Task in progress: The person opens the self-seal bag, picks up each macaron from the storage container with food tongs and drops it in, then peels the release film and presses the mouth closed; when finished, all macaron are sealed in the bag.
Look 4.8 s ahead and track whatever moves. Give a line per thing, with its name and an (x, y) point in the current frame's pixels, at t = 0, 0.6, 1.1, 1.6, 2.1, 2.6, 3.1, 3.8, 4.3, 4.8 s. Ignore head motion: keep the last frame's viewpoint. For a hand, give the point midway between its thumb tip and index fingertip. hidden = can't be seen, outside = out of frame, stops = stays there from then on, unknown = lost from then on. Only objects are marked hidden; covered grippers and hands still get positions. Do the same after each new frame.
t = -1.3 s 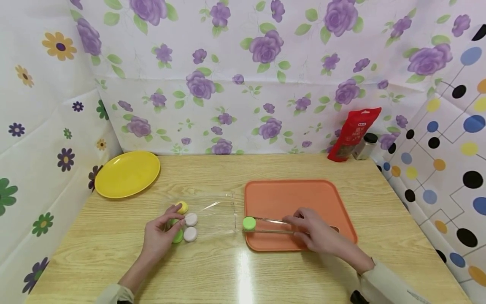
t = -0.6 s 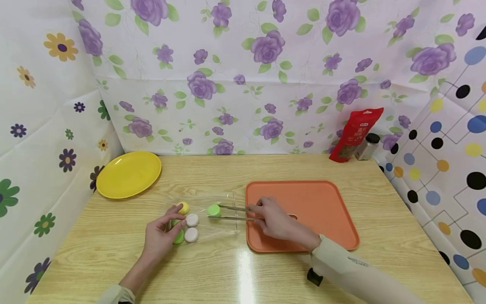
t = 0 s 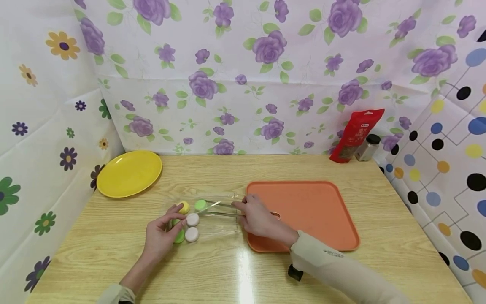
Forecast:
metal food tongs: (234, 209) (229, 210) (231, 211) (230, 211) (248, 215) (298, 222) (331, 219) (373, 226) stops
right hand: (232, 209) (226, 210) (229, 211) (228, 210) (247, 215) (295, 221) (329, 222) (369, 224) stops

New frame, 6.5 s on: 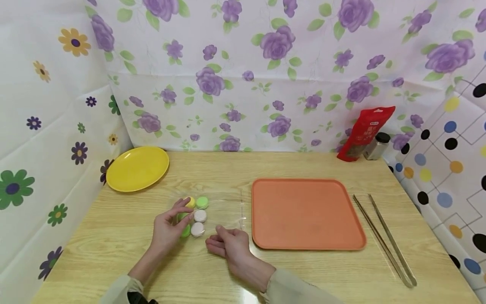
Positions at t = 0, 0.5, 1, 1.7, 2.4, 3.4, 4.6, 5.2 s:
green macaron: (202, 203) (202, 203) (202, 203) (202, 203) (209, 199) (258, 260) (264, 273) (263, 275)
clear self-seal bag with macarons: (208, 214) (209, 215) (209, 213) (211, 213) (221, 197) (267, 232) (273, 249) (278, 257)
thin clear release film strip: hidden hidden hidden hidden hidden (262, 190) (272, 211) (298, 212)
left hand: (191, 212) (190, 205) (214, 183) (223, 187) (194, 167) (223, 214) (230, 222) (233, 226)
right hand: (216, 227) (216, 229) (217, 230) (218, 229) (244, 193) (300, 212) (305, 216) (234, 217)

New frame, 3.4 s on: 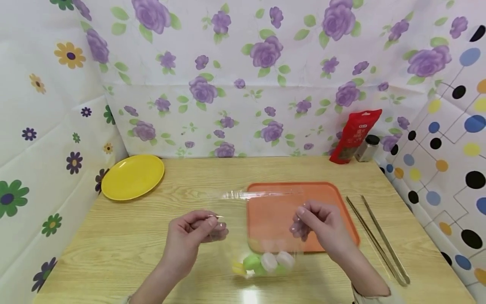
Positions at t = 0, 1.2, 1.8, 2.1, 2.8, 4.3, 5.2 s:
green macaron: (251, 263) (258, 276) (257, 277) (256, 276) (255, 275) stops
clear self-seal bag with macarons: (260, 234) (266, 252) (271, 259) (269, 264) (269, 265) (266, 257) (272, 255)
thin clear release film strip: (254, 193) (263, 215) (288, 217) hidden hidden (271, 228) (357, 205)
left hand: (216, 218) (224, 226) (227, 230) (230, 234) (235, 238) (230, 235) (229, 234)
right hand: (292, 214) (298, 218) (227, 220) (227, 222) (237, 224) (279, 196) (386, 181)

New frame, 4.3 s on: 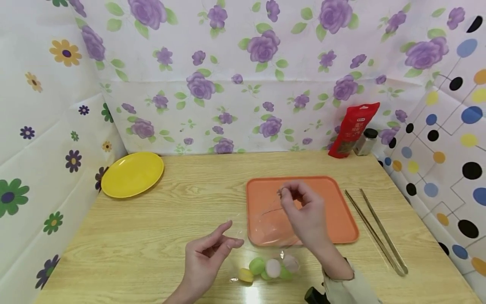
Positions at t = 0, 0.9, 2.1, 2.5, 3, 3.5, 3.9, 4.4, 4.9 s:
thin clear release film strip: (269, 212) (354, 195) (366, 249) (371, 241) stops
left hand: (230, 229) (230, 228) (229, 229) (229, 228) (226, 224) (224, 221) (225, 218) (225, 218) (223, 223)
right hand: (278, 190) (384, 173) (363, 212) (332, 210) (305, 217) (306, 217) (303, 213) (301, 213) (302, 218)

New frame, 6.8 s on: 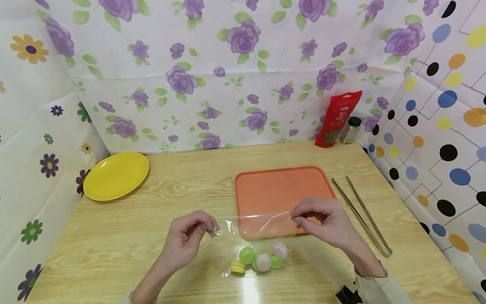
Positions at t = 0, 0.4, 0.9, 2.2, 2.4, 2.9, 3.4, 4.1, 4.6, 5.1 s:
clear self-seal bag with macarons: (255, 241) (254, 242) (255, 242) (255, 253) stops
left hand: (210, 224) (209, 224) (213, 228) (222, 233) (222, 236) (220, 235) (217, 234) stops
right hand: (292, 216) (291, 217) (291, 217) (226, 235) (235, 235) (272, 232) (285, 227) (289, 228) (288, 225) (285, 229)

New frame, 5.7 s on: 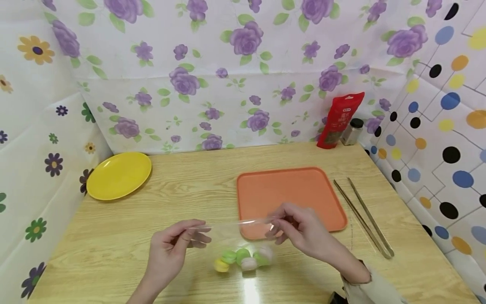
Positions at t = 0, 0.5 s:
green macaron: (229, 257) (198, 241)
clear self-seal bag with macarons: (241, 244) (207, 231)
left hand: (198, 223) (166, 211)
right hand: (266, 220) (233, 208)

